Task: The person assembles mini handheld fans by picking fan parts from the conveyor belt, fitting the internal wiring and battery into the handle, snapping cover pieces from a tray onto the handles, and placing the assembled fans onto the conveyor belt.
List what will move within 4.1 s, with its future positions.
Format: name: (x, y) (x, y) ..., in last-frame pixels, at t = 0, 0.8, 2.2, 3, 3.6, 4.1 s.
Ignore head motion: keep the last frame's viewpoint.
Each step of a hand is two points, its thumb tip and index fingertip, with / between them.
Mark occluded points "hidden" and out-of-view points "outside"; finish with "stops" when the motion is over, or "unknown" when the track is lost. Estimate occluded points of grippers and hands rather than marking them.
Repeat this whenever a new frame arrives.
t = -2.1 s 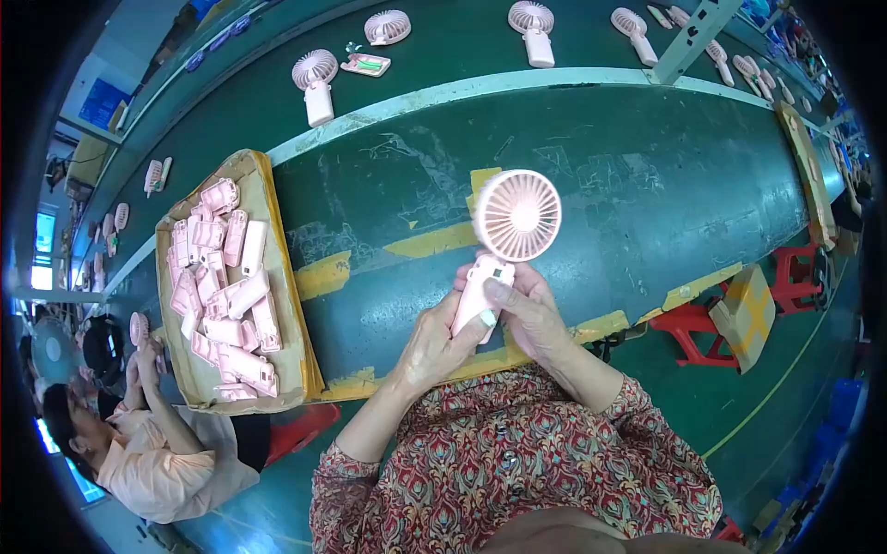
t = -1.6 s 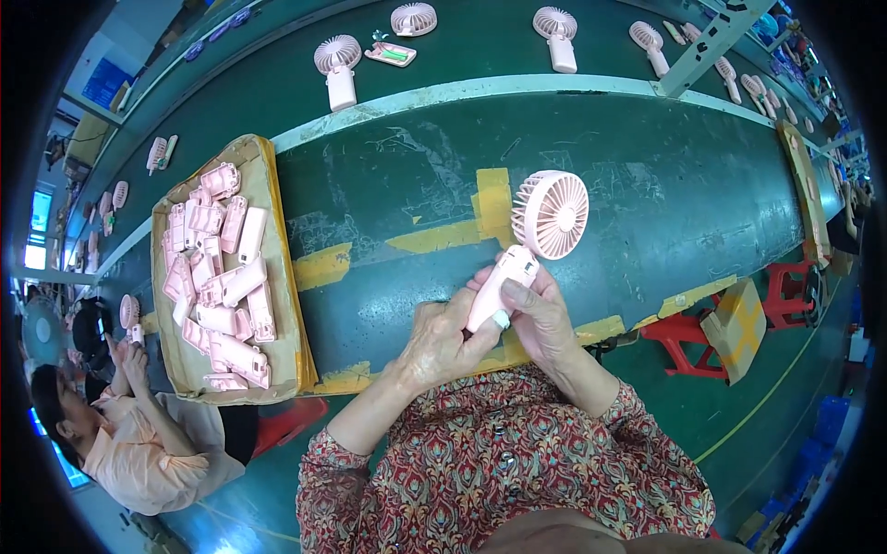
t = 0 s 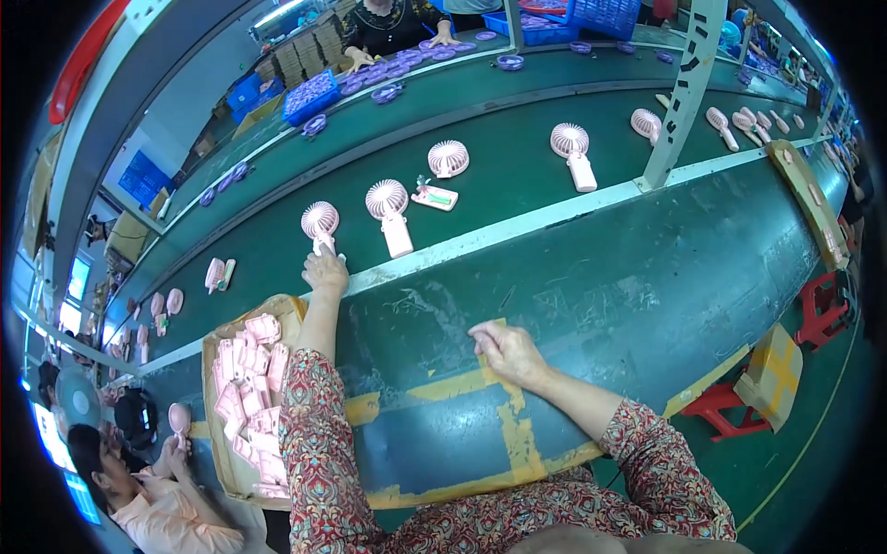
pink handheld fan: (322, 229) (377, 216) stops
pink handheld fan: (443, 173) (459, 191) (490, 419) (508, 481) (485, 501) (470, 479)
left hand: (340, 258)/(322, 251) (441, 216)/(437, 214) (479, 366)/(459, 327) (452, 458)/(434, 419) (427, 456)/(417, 419) (450, 429)/(437, 391)
right hand: (481, 338)/(475, 332) (473, 338)/(468, 332) (480, 430)/(477, 431) (520, 451)/(520, 451) (498, 476)/(496, 477) (496, 470)/(492, 464)

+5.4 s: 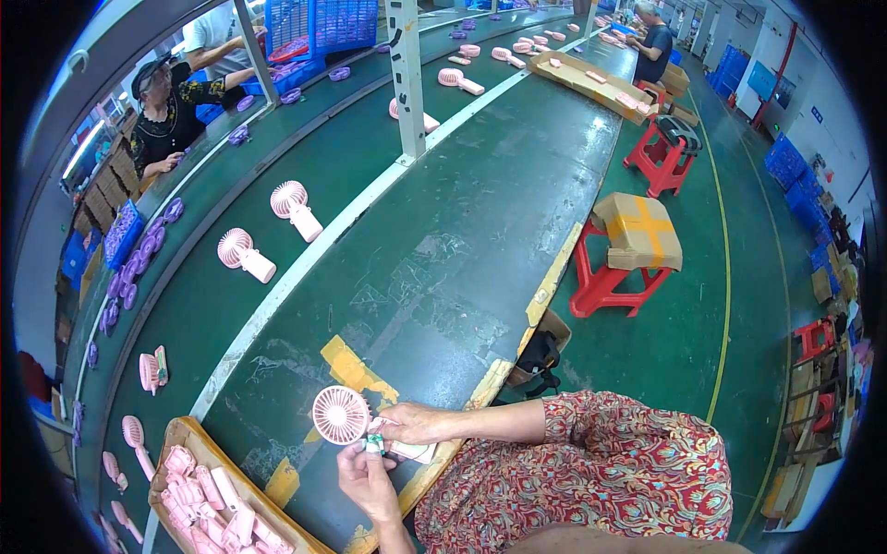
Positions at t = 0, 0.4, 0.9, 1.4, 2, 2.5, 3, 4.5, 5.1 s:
pink handle cover: (243, 523) (243, 523) (243, 523) (243, 523) (243, 523) (243, 523) (243, 523) (223, 501) (344, 457)
left hand: (373, 448)/(363, 443) (389, 460)/(374, 444) (373, 457)/(367, 444) (372, 447)/(369, 445) (375, 447)/(372, 445) (378, 447)/(369, 438) (390, 451)/(383, 431) (242, 511)/(215, 499) (360, 499)/(348, 492)
right hand: (376, 428)/(380, 436) (375, 429)/(384, 434) (374, 431)/(384, 435) (386, 427)/(377, 430) (382, 410)/(379, 428) (385, 416)/(379, 429) (394, 438)/(382, 438) (384, 419)/(380, 431) (381, 424)/(374, 430)

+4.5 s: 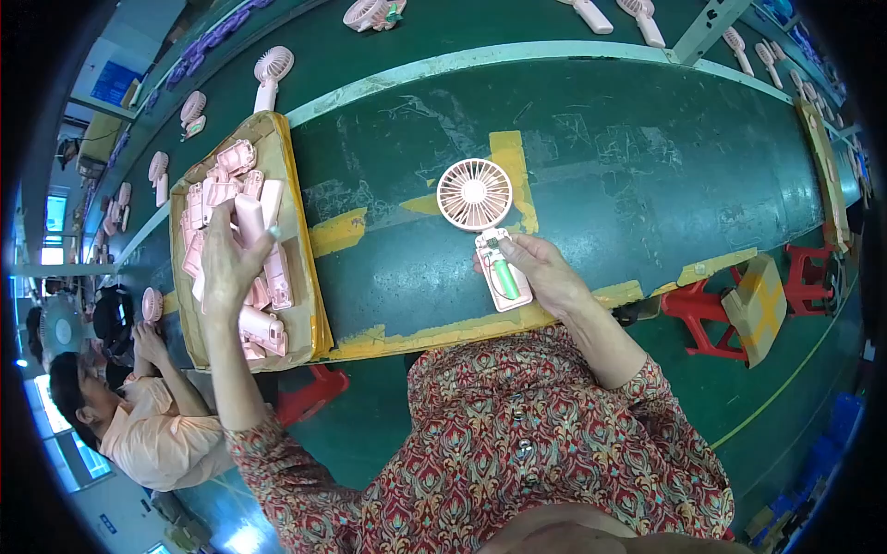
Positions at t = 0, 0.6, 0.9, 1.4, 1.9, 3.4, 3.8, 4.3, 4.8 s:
pink handheld fan: (485, 229) (495, 204) (511, 201) (537, 189) (547, 189) (458, 231) (468, 237) (482, 139) (320, 32)
pink handle cover: (251, 222) (421, 249) (424, 253) (464, 278) (479, 279) (492, 282) (499, 287) (451, 210) (312, 52)
left hand: (264, 242)/(241, 216) (402, 303)/(394, 286) (404, 280)/(400, 234) (471, 311)/(441, 273) (485, 313)/(451, 270) (504, 304)/(489, 284) (511, 315)/(491, 290) (456, 240)/(457, 230) (317, 80)/(304, 65)
right hand: (499, 243)/(480, 251) (493, 246)/(477, 246) (492, 247)/(475, 248) (490, 250)/(476, 244) (490, 263)/(472, 244) (504, 269)/(490, 239) (512, 273)/(497, 243) (492, 204)/(476, 197) (473, 177)/(465, 174)

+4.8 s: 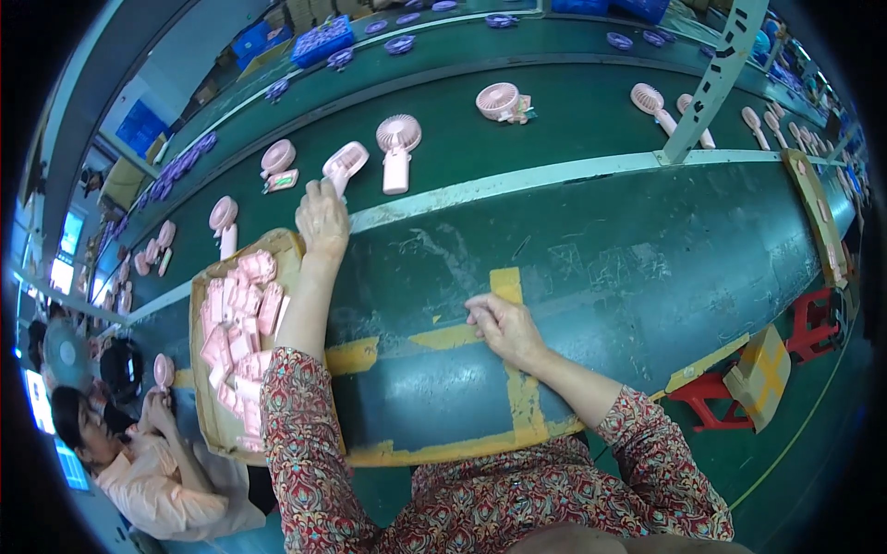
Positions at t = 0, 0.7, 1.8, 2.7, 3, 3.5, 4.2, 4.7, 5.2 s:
pink handheld fan: (342, 168) (352, 151) (468, 177) stops
pink handheld fan: (503, 102) (522, 101) (453, 373) (448, 409) (453, 412) (478, 388) stops
pink handle cover: (335, 184) (351, 169) (476, 190) stops
left hand: (340, 202)/(328, 185) (363, 192)/(334, 182) (454, 360)/(415, 319) (435, 373)/(420, 347) (444, 374)/(429, 349) (478, 411)/(478, 389) (466, 404)/(468, 395) stops
right hand: (478, 311)/(472, 307) (541, 120)/(545, 106) (493, 383)/(487, 361) (476, 414)/(467, 410) (475, 423)/(471, 421) (494, 381)/(481, 388) (503, 371)/(482, 386) (497, 377)/(478, 387) (496, 379)/(478, 386)

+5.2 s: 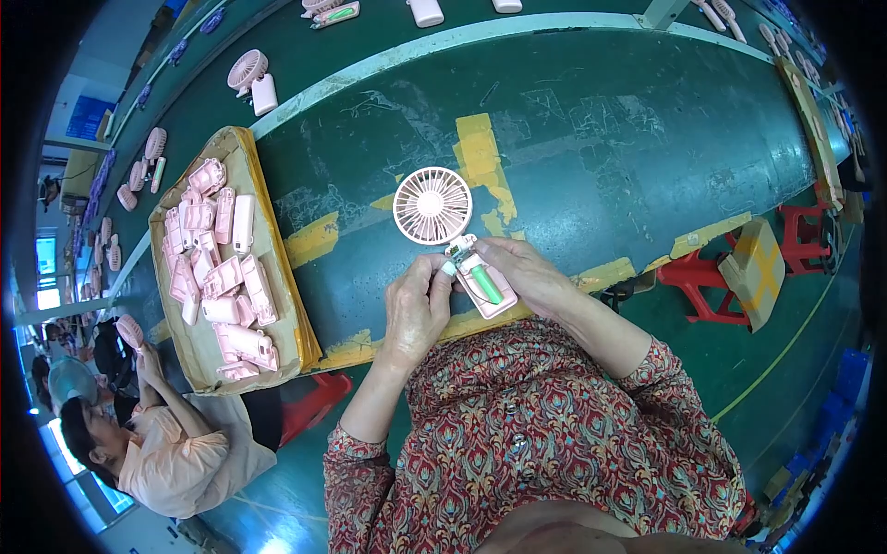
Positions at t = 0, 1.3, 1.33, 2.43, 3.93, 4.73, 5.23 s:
pink handheld fan: (452, 238) (458, 235) (460, 234) (466, 218) (460, 220) (451, 231) (450, 232)
pink handle cover: (224, 277) (224, 277) (224, 277) (228, 273) (456, 272) (461, 276) (462, 277)
left hand: (446, 269)/(446, 267) (465, 275)/(471, 232) (465, 274)/(468, 228) (232, 271)/(217, 258) (468, 301)/(430, 263) (477, 308)/(439, 266) (473, 309)/(440, 266)
right hand: (478, 241)/(458, 254) (485, 246)/(469, 246) (486, 245)/(470, 247) (480, 232)/(462, 234) (480, 250)/(461, 232) (473, 279)/(451, 237) (469, 269)/(457, 234)

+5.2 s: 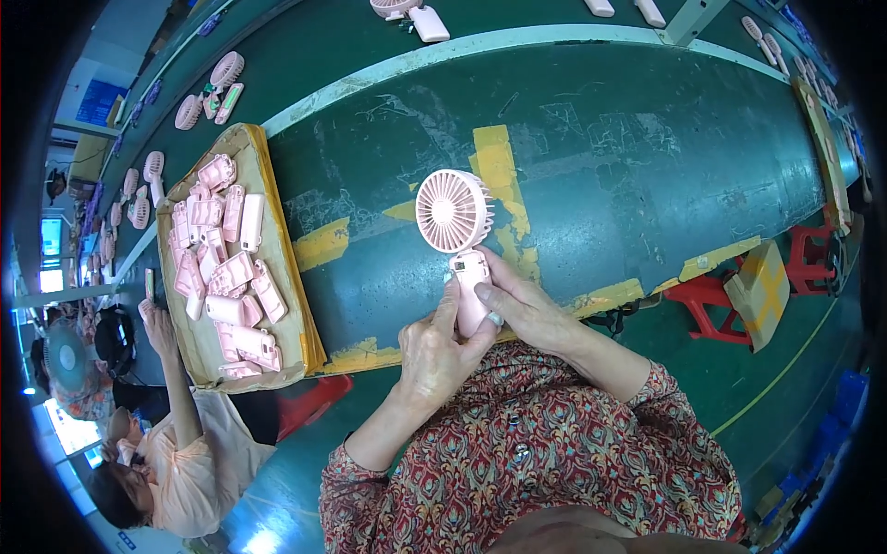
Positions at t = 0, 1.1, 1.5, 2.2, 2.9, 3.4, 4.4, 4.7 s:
pink handheld fan: (462, 247) (493, 239) (507, 248) (395, 123) (372, 5) stops
pink fan with open handle: (227, 83) (227, 83) (227, 83) (227, 83) (227, 83) (277, 28) (543, 133) (538, 137)
pink fan with open handle: (195, 109) (195, 109) (195, 109) (195, 109) (195, 109) (195, 109) (195, 109) (377, 68)
pink handle cover: (471, 291) (491, 290) (497, 300) (400, 167) (370, 28) stops
left hand: (481, 323)/(450, 279) (495, 310)/(483, 287) (504, 327)/(488, 304) (413, 189)/(411, 181) (363, 30)/(325, 17) (298, 69)/(286, 63) (511, 135)/(495, 108) (399, 98)/(373, 90)
right hand: (479, 285)/(468, 247) (496, 276)/(480, 246) (503, 286)/(489, 258) (559, 375)/(532, 367) (713, 290)/(691, 324) (695, 276)/(681, 307) (568, 286)/(549, 246) (498, 195)/(507, 146)

